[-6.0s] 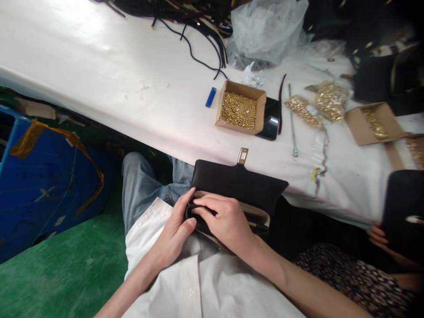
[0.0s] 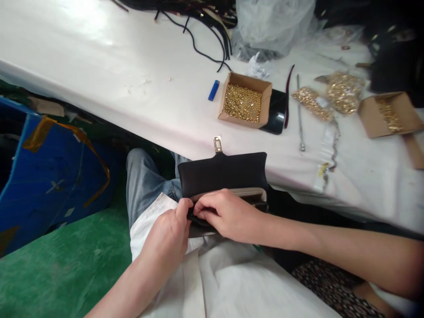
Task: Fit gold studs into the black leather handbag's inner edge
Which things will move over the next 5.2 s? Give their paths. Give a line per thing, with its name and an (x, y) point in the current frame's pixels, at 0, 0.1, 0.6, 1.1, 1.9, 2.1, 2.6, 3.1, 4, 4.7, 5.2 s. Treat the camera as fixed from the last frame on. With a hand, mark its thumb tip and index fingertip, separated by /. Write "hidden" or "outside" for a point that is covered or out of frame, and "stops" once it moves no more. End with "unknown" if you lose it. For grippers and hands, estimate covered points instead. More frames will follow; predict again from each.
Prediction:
black leather handbag: (224, 190) (225, 191) (227, 191) (227, 197) (226, 197) (226, 197) (225, 189) (225, 188) (237, 202) (235, 206) (238, 220)
left hand: (183, 221)/(193, 216) (181, 222)/(190, 205) (183, 221)/(188, 193) (184, 223)/(190, 196) (186, 224)/(195, 201) (187, 225)/(196, 201) (186, 217)/(187, 192) (185, 216)/(191, 208) (187, 211)/(198, 204) (186, 214)/(198, 207) (184, 213)/(192, 214)
right hand: (203, 210)/(196, 218) (202, 213)/(195, 222) (203, 214)/(201, 219) (191, 217)/(192, 219) (195, 222)/(190, 221) (196, 221)/(195, 223) (196, 213)/(197, 215) (197, 226)/(196, 223) (196, 216)/(194, 219) (196, 212)/(194, 215) (198, 216)/(190, 209)

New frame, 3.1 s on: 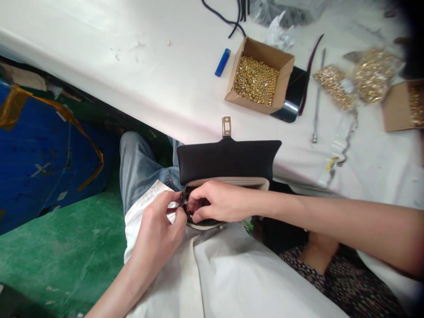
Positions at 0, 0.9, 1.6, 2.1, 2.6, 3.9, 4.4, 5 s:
black leather handbag: (227, 179) (240, 196) (237, 200) (239, 214) (239, 206) (237, 193) (235, 180) (232, 163)
left hand: (181, 208)/(188, 199) (183, 203)/(196, 196) (182, 206)/(195, 199) (180, 204)/(189, 206) (184, 204)/(188, 200) (182, 203)/(192, 204) unknown
right hand: (194, 219)/(192, 216) (194, 209)/(191, 213) (193, 205)/(191, 208) (195, 208)/(187, 201) (196, 207)/(191, 199) (192, 196)/(190, 199) unknown

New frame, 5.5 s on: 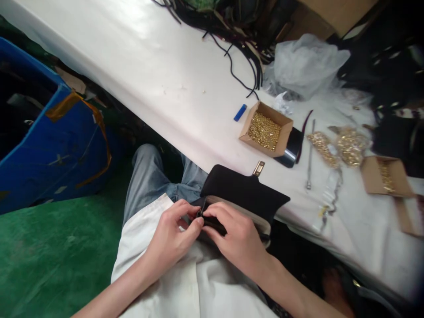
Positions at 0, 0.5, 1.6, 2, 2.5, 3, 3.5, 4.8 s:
black leather handbag: (240, 208) (235, 210) (223, 211) (221, 213) (223, 209) (222, 209) (226, 212) (228, 211)
left hand: (202, 218)/(205, 218) (199, 221)/(203, 217) (194, 230)/(193, 218) (192, 230)/(194, 219) (191, 230)/(190, 216) (188, 226)/(192, 214) (183, 225)/(191, 205) (183, 211)/(185, 219)
right hand: (207, 222)/(206, 218) (207, 220)/(202, 213) (203, 217)/(197, 214) (201, 217)/(200, 213) (201, 219)/(198, 216) (203, 218)/(198, 222) (200, 215)/(197, 222) (198, 210)/(191, 206)

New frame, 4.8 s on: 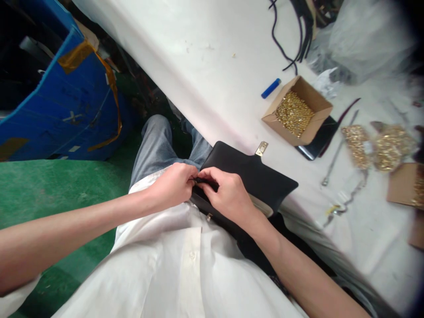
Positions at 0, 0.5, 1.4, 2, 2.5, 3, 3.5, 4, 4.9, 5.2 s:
black leather handbag: (237, 187) (236, 191) (233, 189) (231, 192) (227, 193) stops
left hand: (189, 182)/(191, 188) (191, 183)/(192, 189) (188, 183)/(188, 190) (191, 189)/(185, 194) (192, 193)/(187, 199) (191, 196)/(185, 200) (192, 196)/(188, 200) stops
right hand: (204, 183)/(198, 177) (204, 183)/(196, 180) (203, 186)/(197, 182) (202, 192)/(197, 186) (200, 195)/(196, 188) (201, 198)/(197, 193) (203, 197)/(197, 194) (202, 196)/(197, 192) stops

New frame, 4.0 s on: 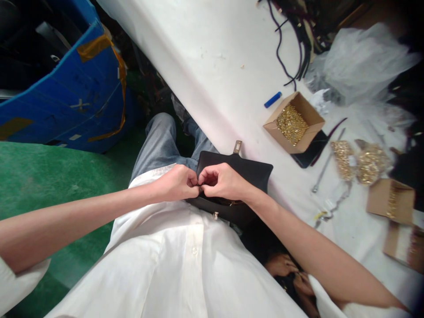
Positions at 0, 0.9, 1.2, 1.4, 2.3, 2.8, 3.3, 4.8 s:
right hand: (205, 190)/(201, 186) (203, 189)/(200, 184) (203, 191)/(199, 185) (203, 191)/(199, 186) (204, 194)/(204, 182) (198, 189)/(199, 187) (197, 192)/(197, 191) (201, 198)/(197, 191)

